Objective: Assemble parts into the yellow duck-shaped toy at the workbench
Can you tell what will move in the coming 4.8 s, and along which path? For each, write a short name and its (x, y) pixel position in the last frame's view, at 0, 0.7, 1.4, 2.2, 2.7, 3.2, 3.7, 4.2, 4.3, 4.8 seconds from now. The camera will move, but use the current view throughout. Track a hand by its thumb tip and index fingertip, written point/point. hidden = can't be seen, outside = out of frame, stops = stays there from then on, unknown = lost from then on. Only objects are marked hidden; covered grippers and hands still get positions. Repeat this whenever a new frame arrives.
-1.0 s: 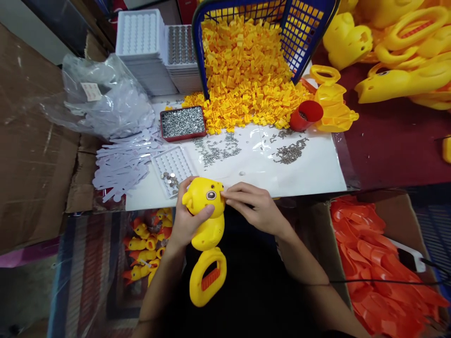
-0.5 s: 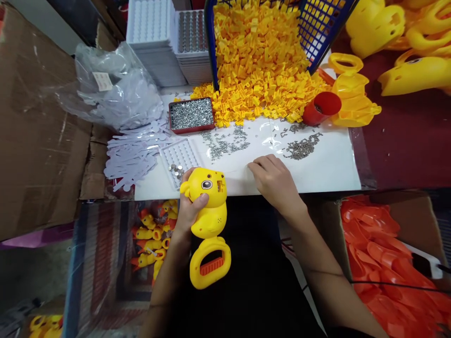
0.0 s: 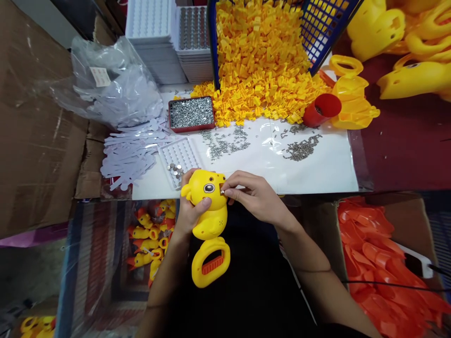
yellow duck toy with loop handle: (209, 219) (210, 219) (211, 219) (252, 197) (244, 186) (243, 184) (245, 190) (245, 189) (245, 189) (249, 194)
left hand: (210, 197)/(197, 173) (212, 199)/(200, 173) (217, 200)/(201, 173) (235, 172)/(230, 191) (222, 155)/(220, 179) (247, 169)/(237, 149) (255, 180)/(247, 151) (256, 181)/(246, 152) (255, 181)/(245, 152) (256, 183)/(259, 168)
right hand: (224, 192)/(221, 194) (228, 193)/(221, 197) (226, 192)/(230, 187) (264, 180)/(262, 159) (271, 121)/(259, 120) (267, 122)/(261, 122) (258, 177)/(250, 174) (258, 177)/(249, 174) (257, 179)/(244, 174) (298, 144)/(287, 142)

